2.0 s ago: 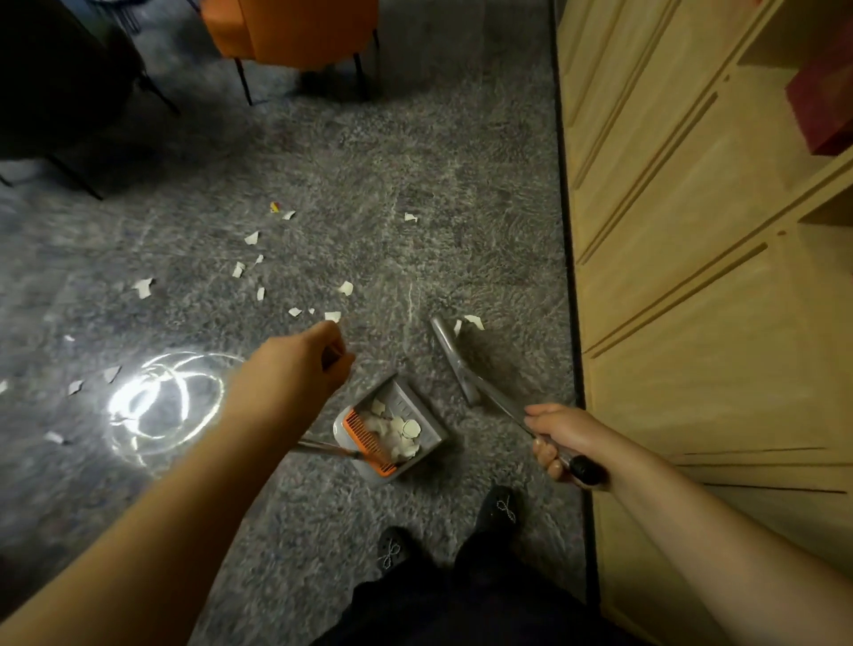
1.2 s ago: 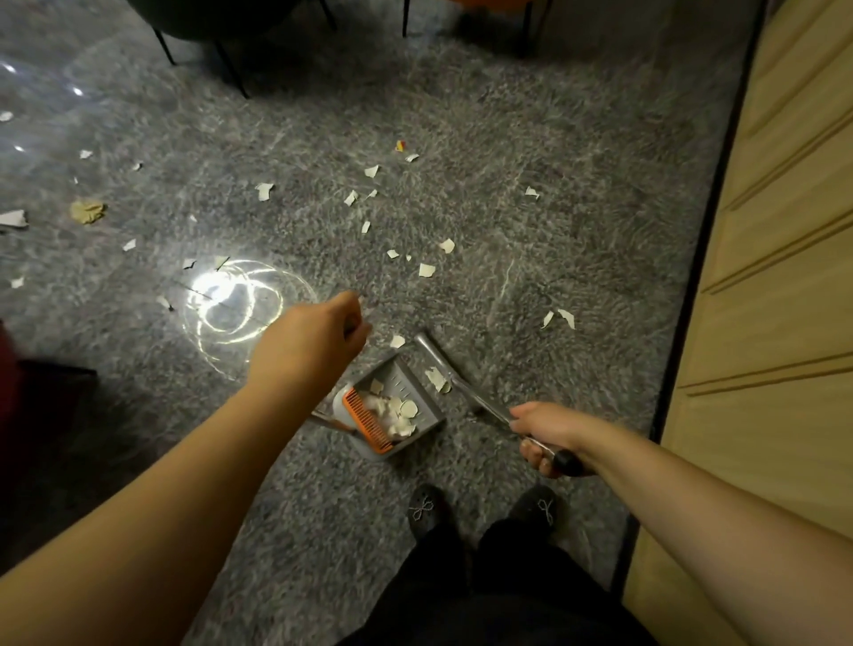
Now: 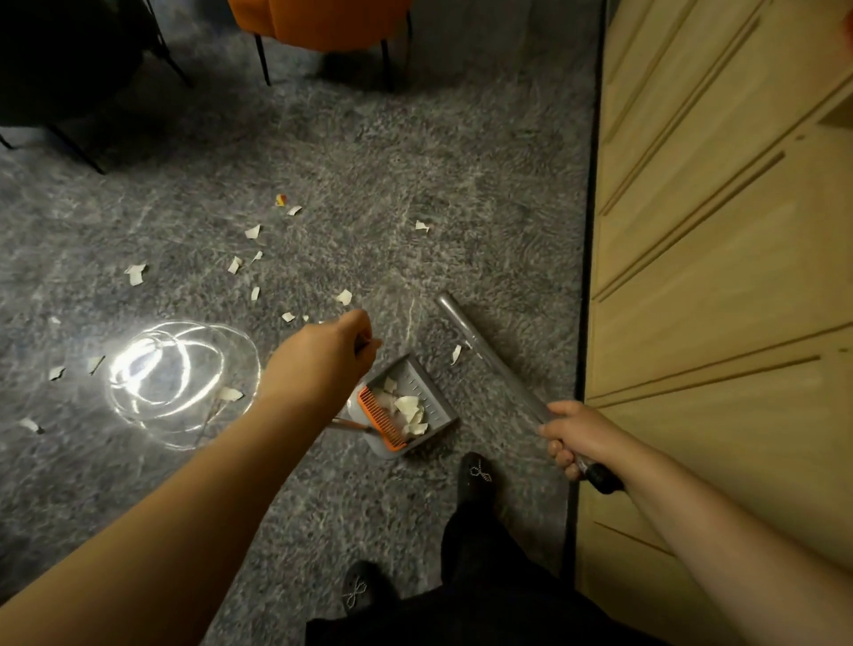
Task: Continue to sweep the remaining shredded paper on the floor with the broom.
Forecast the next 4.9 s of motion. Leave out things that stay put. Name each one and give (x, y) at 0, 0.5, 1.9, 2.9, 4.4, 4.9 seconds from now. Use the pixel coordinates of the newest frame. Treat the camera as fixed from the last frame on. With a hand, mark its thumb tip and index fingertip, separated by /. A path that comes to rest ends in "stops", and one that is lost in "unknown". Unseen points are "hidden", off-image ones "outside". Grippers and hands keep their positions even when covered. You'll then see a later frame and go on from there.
broom with metal handle: (490, 360) (514, 325) (292, 380) (252, 293) (40, 457) (17, 384)
gray dustpan with orange comb: (401, 408) (441, 345) (136, 515) (79, 409) outside outside
left hand: (376, 339)/(358, 339) (409, 275)/(391, 278) (2, 500)/outside outside outside outside
right hand: (541, 430)/(535, 412) (552, 365)/(543, 360) (353, 421)/(358, 403) (290, 317)/(293, 315) (111, 469)/(125, 449) (66, 384)/(81, 379)

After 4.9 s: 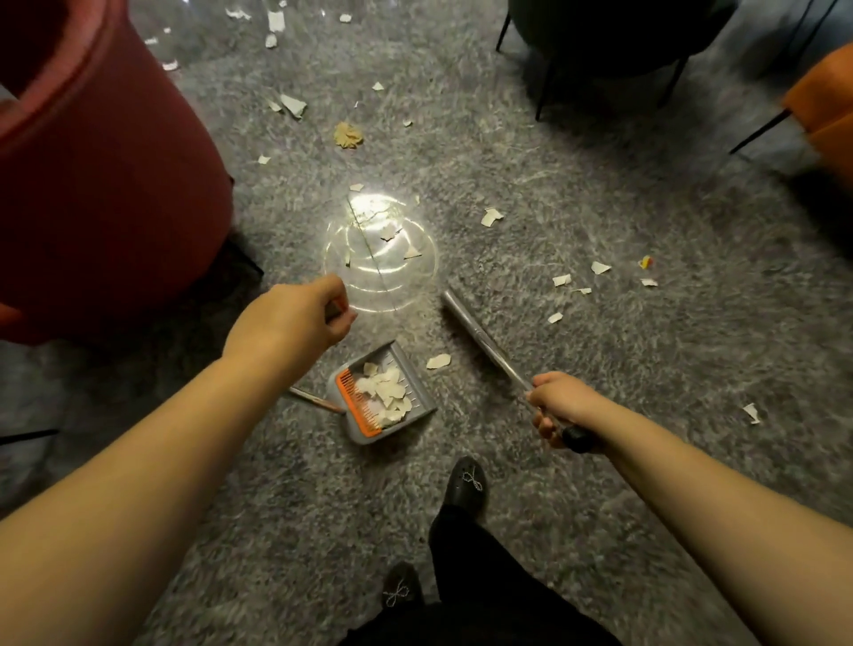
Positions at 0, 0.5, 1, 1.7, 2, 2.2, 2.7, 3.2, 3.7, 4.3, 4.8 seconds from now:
broom with metal handle: (490, 349) (444, 351) (500, 289) (667, 238) (721, 217) (760, 199) (778, 188) (716, 198) (634, 197) (710, 207) outside
gray dustpan with orange comb: (378, 394) (390, 348) (454, 283) (575, 205) (627, 179) (657, 166) (693, 133) (671, 131) (637, 140) (698, 138) outside
left hand: (353, 310)/(336, 308) (363, 275)/(347, 271) (424, 228)/(411, 220) (569, 137)/(556, 134) (637, 111)/(624, 107) (665, 102)/(653, 98) (682, 79)/(670, 76) (664, 74)/(650, 73) (657, 76)/(644, 73) (722, 78)/(712, 73) outside
right hand: (530, 397)/(527, 388) (510, 386)/(499, 379) (555, 348)/(549, 336) (684, 310)/(687, 305) (746, 276)/(745, 277) (786, 249)/(785, 253) (805, 219)/(793, 225) (741, 241)/(732, 242) (665, 244)/(655, 245) (730, 257)/(727, 261) outside

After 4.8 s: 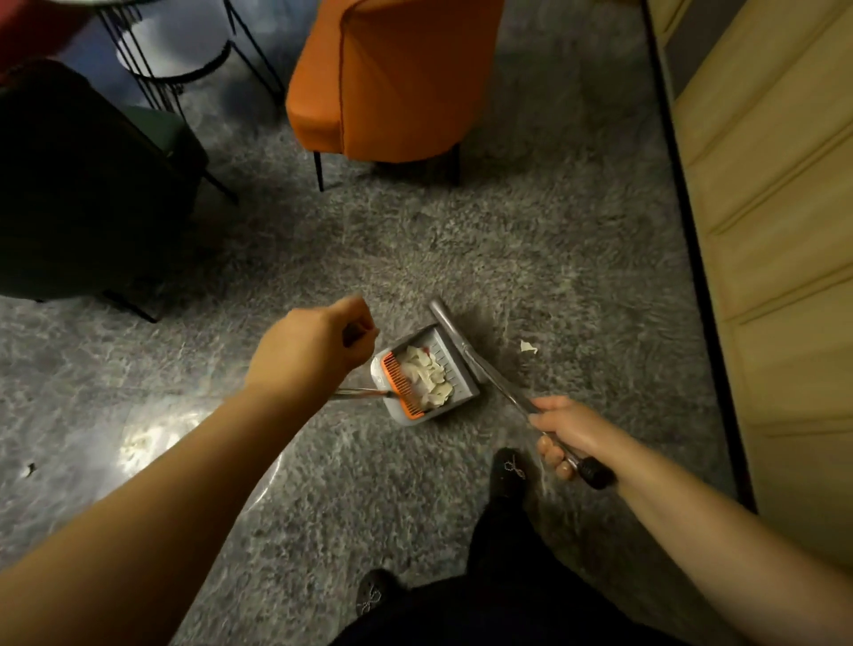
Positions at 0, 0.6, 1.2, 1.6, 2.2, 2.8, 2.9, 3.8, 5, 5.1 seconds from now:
broom with metal handle: (480, 362) (622, 284) (588, 302) (553, 310) (316, 433) (97, 551) (90, 536) (36, 519) outside outside
gray dustpan with orange comb: (422, 377) (566, 281) (574, 272) (527, 299) (250, 509) outside outside outside outside outside
left hand: (371, 333)/(364, 329) (562, 217)/(550, 219) (567, 212)/(555, 213) (498, 239)/(487, 241) (167, 475)/(150, 486) outside outside outside outside outside
right hand: (530, 419)/(526, 401) (659, 328)/(650, 323) (631, 344)/(624, 342) (607, 354)/(591, 342) (397, 464)/(391, 443) (175, 530)/(173, 512) (158, 514)/(159, 498) (101, 463)/(99, 475) outside outside

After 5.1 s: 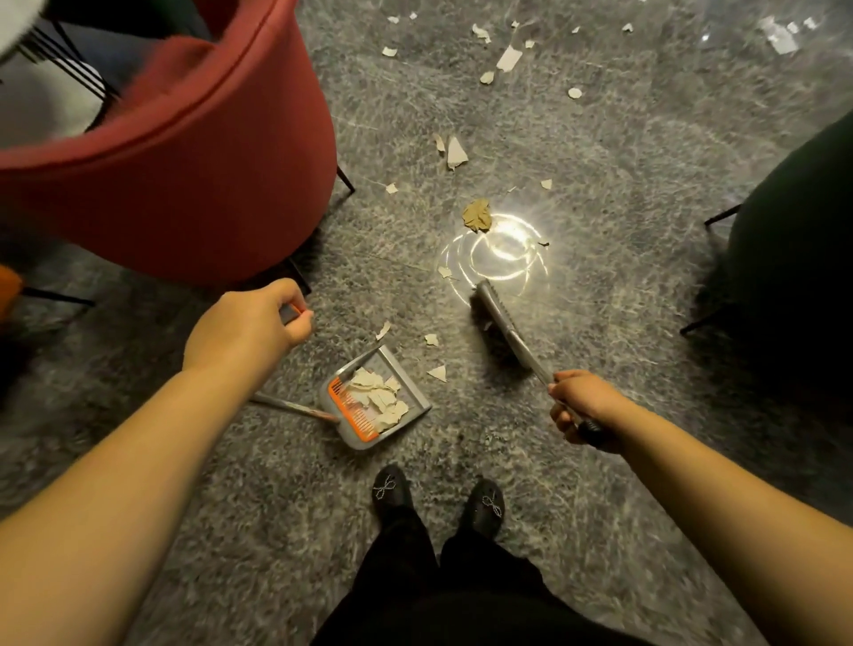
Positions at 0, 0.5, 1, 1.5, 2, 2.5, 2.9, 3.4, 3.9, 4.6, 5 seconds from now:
broom with metal handle: (513, 340) (425, 373) (381, 383) (379, 312) (423, 232) (401, 240) (317, 321) (302, 371) (326, 347) (527, 181) (609, 145)
gray dustpan with orange comb: (373, 398) (326, 381) (312, 390) (260, 375) (275, 312) (269, 291) (245, 321) (220, 366) (235, 362) (430, 174) (481, 98)
left hand: (312, 312)/(294, 318) (281, 294)/(264, 302) (258, 307)/(240, 318) (185, 294)/(168, 302) (218, 254)/(200, 258) (215, 237)/(201, 240) (187, 277)/(172, 283) (183, 289)/(168, 297) (181, 288)/(163, 295) (380, 118)/(367, 120) (426, 45)/(415, 46)
right hand: (553, 390)/(546, 379) (467, 427)/(460, 414) (442, 431)/(436, 416) (434, 357)/(425, 344) (467, 260)/(459, 254) (447, 266)/(438, 266) (373, 353)/(362, 346) (366, 418)/(355, 401) (386, 406)/(394, 386) (572, 241)/(575, 244) (648, 191)/(640, 198)

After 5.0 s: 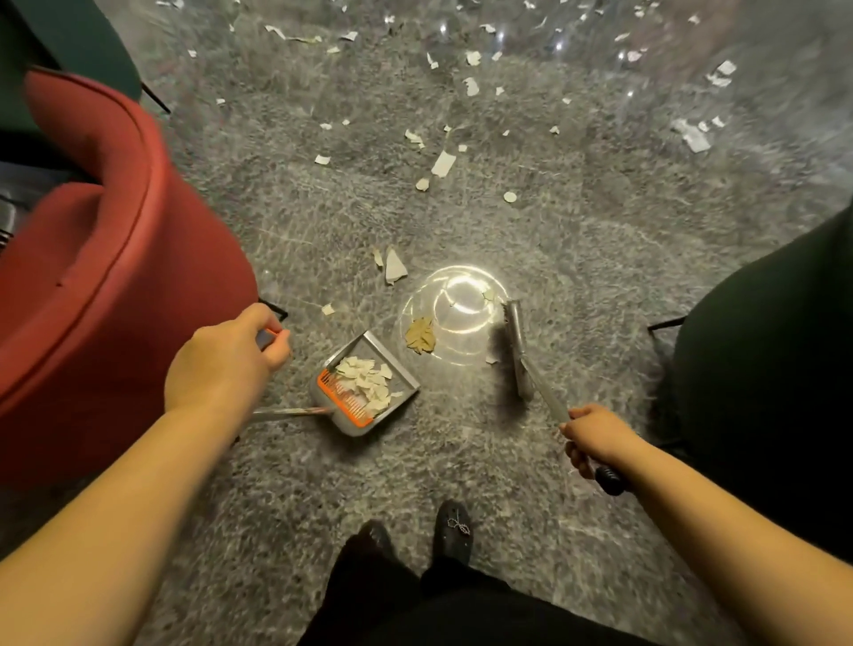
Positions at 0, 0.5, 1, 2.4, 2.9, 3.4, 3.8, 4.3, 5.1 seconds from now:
broom with metal handle: (529, 369) (498, 291) (403, 242) (397, 184) (425, 253) (410, 292) (427, 274) (502, 239) (544, 220)
gray dustpan with orange comb: (364, 385) (345, 282) (309, 229) (354, 200) (374, 267) (376, 286) (396, 282) (429, 277) (454, 287)
crumpled yellow-brown paper: (420, 334) (420, 334) (400, 316) (398, 227) (405, 270) (393, 312) (406, 294) (436, 291) (454, 303)
large triangular white paper scrap: (395, 266) (395, 266) (395, 266) (395, 266) (430, 321) (429, 332) (428, 341) (426, 354) (430, 374)
left hand: (290, 334)/(275, 340) (282, 233)/(269, 235) (257, 193)/(247, 194) (297, 206)/(292, 210) (309, 242)/(297, 245) (318, 233)/(308, 238) (328, 242)/(320, 245) (343, 240)/(333, 240) (385, 257)/(375, 257)
right hand: (575, 441)/(568, 433) (525, 329)/(518, 336) (441, 274)/(437, 276) (443, 186)/(441, 190) (491, 271)/(483, 268) (474, 310)/(464, 307) (508, 291)/(498, 286) (570, 262)/(561, 257) (593, 232)/(597, 242)

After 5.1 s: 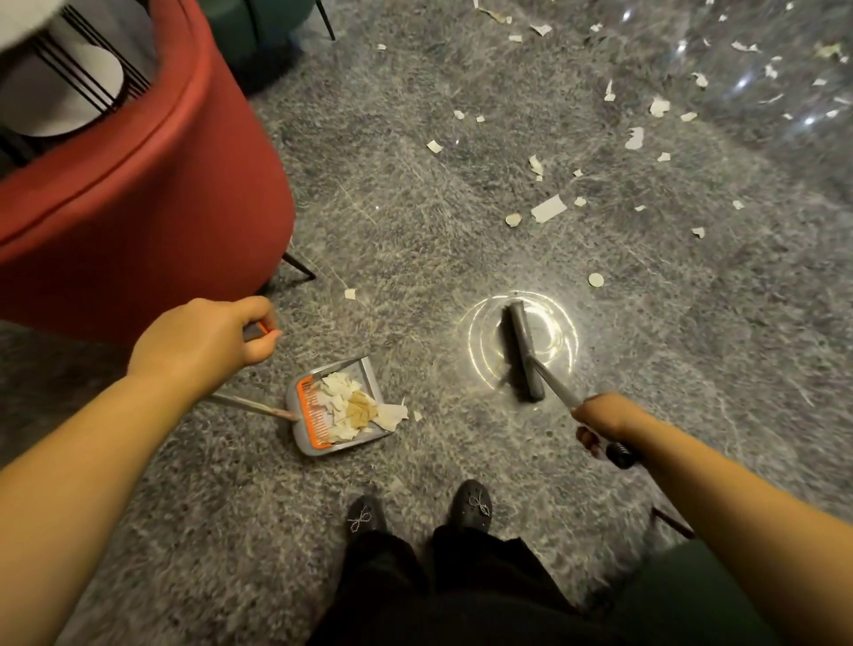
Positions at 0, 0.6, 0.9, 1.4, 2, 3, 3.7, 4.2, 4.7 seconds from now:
broom with metal handle: (537, 366) (406, 419) (325, 431) (330, 410) (323, 286) (300, 277) (299, 301) (450, 198) (589, 97)
gray dustpan with orange comb: (337, 408) (289, 431) (253, 447) (220, 454) (219, 347) (219, 273) (235, 298) (400, 165) (543, 64)
crumpled yellow-brown paper: (360, 409) (323, 428) (284, 447) (258, 444) (254, 347) (252, 287) (268, 314) (409, 190) (540, 97)
large triangular white paper scrap: (389, 416) (350, 435) (325, 440) (281, 448) (277, 340) (270, 277) hidden hidden hidden
left hand: (278, 339)/(263, 335) (228, 380)/(217, 382) (222, 384)/(209, 384) (164, 390)/(147, 397) (148, 285)/(130, 292) (169, 217)/(151, 222) (168, 236)/(152, 242) (326, 114)/(315, 117) (476, 9)/(462, 12)
right hand: (580, 418)/(580, 429) (444, 493)/(444, 482) (382, 513)/(389, 492) (380, 504)/(391, 478) (378, 346)/(384, 330) (359, 308)/(363, 303) (368, 356)/(367, 342) (501, 268)/(502, 259) (639, 155)/(635, 154)

